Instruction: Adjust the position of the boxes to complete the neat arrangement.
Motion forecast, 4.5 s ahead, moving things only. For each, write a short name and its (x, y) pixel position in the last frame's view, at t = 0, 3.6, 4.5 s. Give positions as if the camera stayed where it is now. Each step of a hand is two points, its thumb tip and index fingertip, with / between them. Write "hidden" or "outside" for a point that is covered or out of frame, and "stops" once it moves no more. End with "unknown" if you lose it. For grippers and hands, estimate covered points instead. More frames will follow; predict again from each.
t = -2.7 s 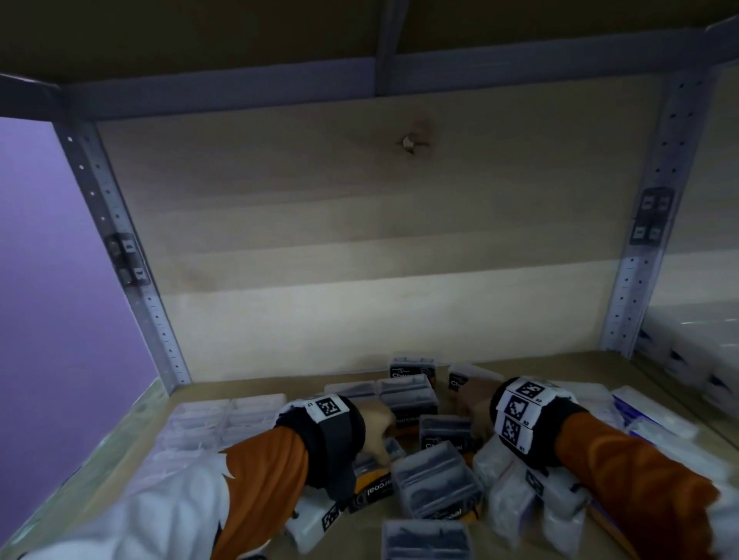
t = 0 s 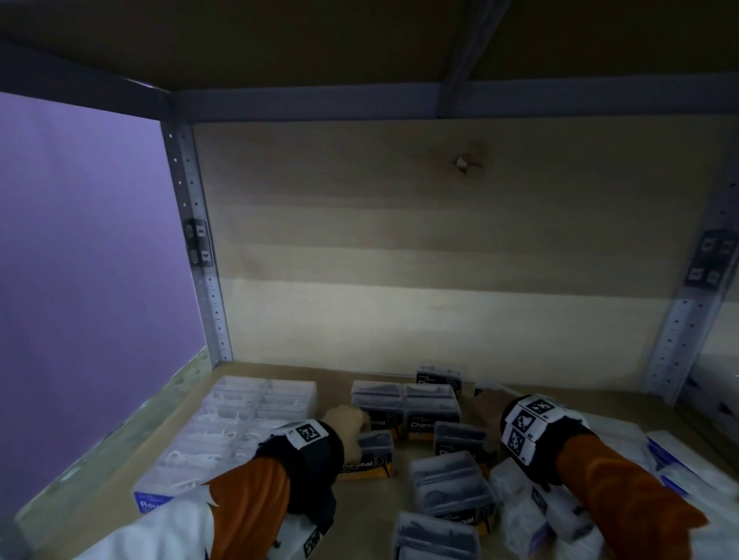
black Charcoal floss box: (367, 454) (382, 426) hidden
black Charcoal floss box: (491, 390) (495, 410) (499, 402)
left hand: (354, 446)/(362, 426) (388, 444)/(406, 388) (442, 478)/(437, 462)
right hand: (478, 418)/(467, 394) (477, 397)/(481, 384) (507, 389)/(511, 385)

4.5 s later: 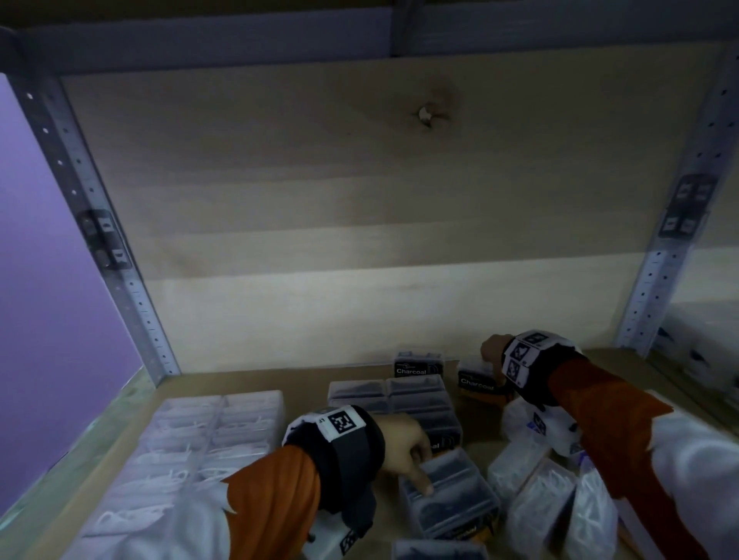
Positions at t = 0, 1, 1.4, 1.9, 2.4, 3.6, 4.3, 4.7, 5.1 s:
black Charcoal floss box: (442, 475) (350, 479) (352, 479) (363, 471) (362, 469) (370, 469) stops
black Charcoal floss box: (483, 382) (448, 421) (429, 458) (426, 461) (425, 462) (427, 449) stops
black Charcoal floss box: (457, 512) (457, 512) (457, 512) (457, 512) (457, 512) (453, 506) (450, 512) (447, 506) (442, 496)
black Charcoal floss box: (440, 551) (440, 551) (440, 551) (440, 551) (440, 551) (439, 551) (359, 539) (357, 539) (363, 508)
left hand: (434, 483)/(426, 462) (338, 482)/(336, 456) (341, 477)/(343, 453) (353, 473)/(360, 439) (357, 464)/(366, 429) outside/(413, 522) (327, 539)/(339, 499) (339, 535)/(355, 488) (344, 510)/(356, 466)
right hand: (489, 366)/(494, 364) (462, 427)/(438, 390) (445, 458)/(425, 425) (448, 463)/(439, 431) (451, 459)/(438, 428) (477, 507)/(450, 471) (472, 509)/(454, 467) (473, 510)/(458, 469) (465, 501)/(453, 460)

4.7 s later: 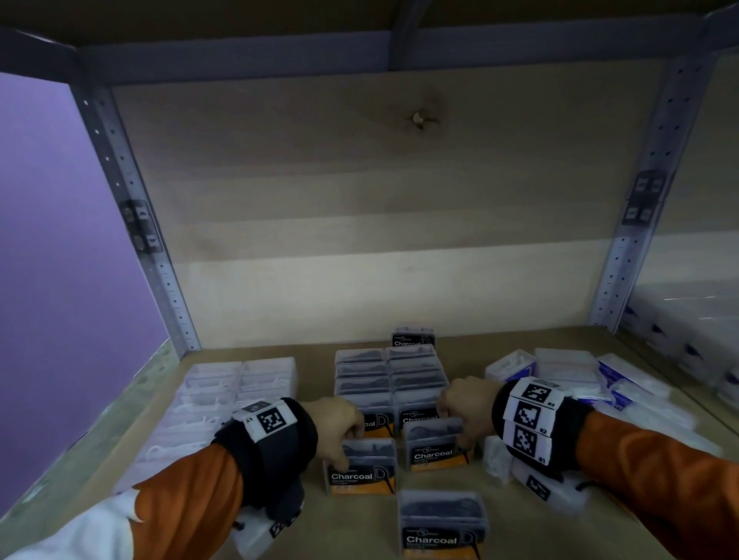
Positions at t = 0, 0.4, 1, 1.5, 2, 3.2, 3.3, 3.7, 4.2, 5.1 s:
black Charcoal floss box: (436, 443) (433, 436) (429, 434) (427, 434) (432, 423) stops
black Charcoal floss box: (361, 466) (366, 443) (369, 438) (368, 438) (376, 428) stops
black Charcoal floss box: (443, 524) (443, 524) (443, 524) (443, 524) (439, 523) (451, 491) (450, 491) (445, 495) (453, 491) (457, 487)
black Charcoal floss box: (413, 337) (413, 337) (413, 337) (413, 337) (413, 337) (418, 338) (419, 340) (415, 340) (409, 315) (387, 449)
left hand: (347, 463)/(359, 431) (351, 445)/(360, 415) (357, 437)/(369, 405) (365, 431)/(368, 402) (391, 400)/(396, 382) (411, 337)/(419, 317) (413, 336)/(419, 313) (405, 338)/(409, 320) (409, 314)/(414, 290) (377, 455)/(393, 411)
right hand: (457, 444)/(446, 416) (451, 437)/(442, 409) (447, 431)/(432, 402) (438, 434)/(428, 415) (457, 528)/(431, 481) (468, 502)/(451, 468) (469, 501)/(450, 467) (469, 499)/(454, 465) (471, 496)/(459, 467) (470, 474)/(442, 440)

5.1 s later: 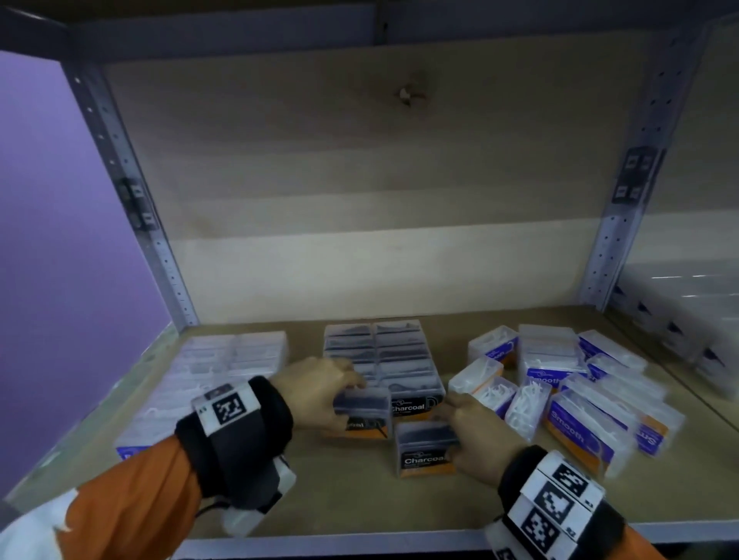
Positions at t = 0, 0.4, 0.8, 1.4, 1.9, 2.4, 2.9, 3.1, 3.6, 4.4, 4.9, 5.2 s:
black Charcoal floss box: (426, 448) (420, 435) (414, 425) (410, 423) stops
black Charcoal floss box: (361, 412) (362, 425) (359, 425) (355, 426) (355, 426) (349, 428) stops
block of blue Round floss boxes: (208, 381) (208, 381) (208, 381) (208, 381) (208, 381) (208, 381) (202, 395) (202, 395) (203, 393) (207, 393) (209, 391) (213, 387)
left hand: (351, 417)/(370, 378) (348, 426)/(361, 393) (350, 426)/(358, 395) (349, 422)/(360, 392) (348, 424)/(358, 392) (325, 431)/(340, 379) (195, 457)/(201, 384) (168, 467)/(170, 382) (163, 453)/(167, 381) (164, 450)/(157, 387) (174, 454)/(176, 377) (178, 448)/(180, 372)
right hand: (439, 436)/(416, 407) (435, 423)/(411, 395) (431, 413)/(407, 383) (427, 412)/(403, 380) (424, 409)/(404, 381) (385, 414)/(371, 378) (245, 451)/(243, 401) (233, 459)/(228, 388) (235, 427)/(226, 388) (238, 428)/(228, 387) (240, 423)/(235, 384) (241, 419)/(239, 380)

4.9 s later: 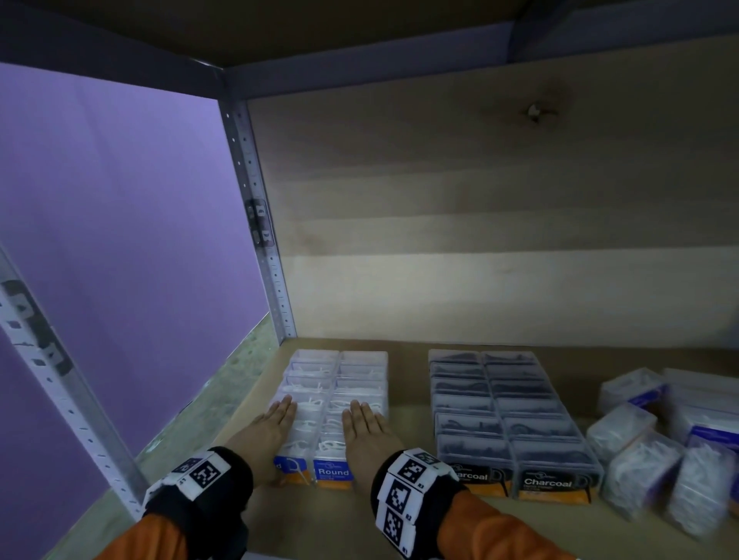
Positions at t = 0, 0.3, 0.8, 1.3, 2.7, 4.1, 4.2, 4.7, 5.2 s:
block of blue Round floss boxes: (329, 409) (332, 405) (334, 399) (334, 398) (368, 403) stops
clear box of white floss picks: (701, 487) (701, 487) (701, 487) (701, 487) (690, 478) (676, 473) (674, 471) (670, 478) (679, 481)
left hand: (291, 468)/(292, 390) (294, 462)/(295, 384) (296, 455)/(298, 379) (305, 456)/(305, 378) (721, 504)/(697, 431) (718, 516)/(681, 436) (718, 518)/(682, 436) (719, 530)/(680, 437) (723, 534)/(695, 443)
right hand: (356, 446)/(348, 403) (356, 441)/(351, 399) (359, 437)/(352, 394) (360, 453)/(359, 394) outside outside outside outside outside

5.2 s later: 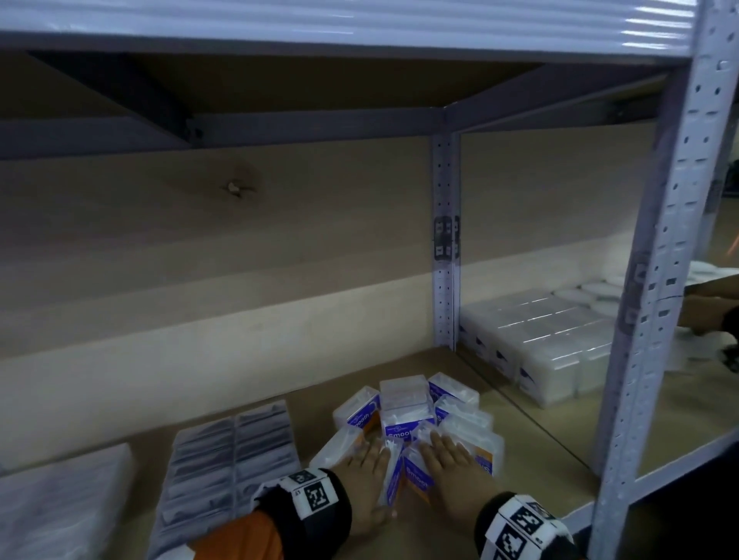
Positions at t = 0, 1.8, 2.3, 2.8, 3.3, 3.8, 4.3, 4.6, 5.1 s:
purple Smooth floss box: (454, 390) (398, 386) (394, 381) (389, 376) (399, 376) (410, 381) (403, 385) (390, 388) (387, 388)
purple Smooth floss box: (420, 471) (409, 426) stops
left hand: (398, 509)/(387, 439) (343, 395)/(334, 387) unknown
right hand: (426, 481)/(416, 434) (414, 362)/(411, 361) unknown

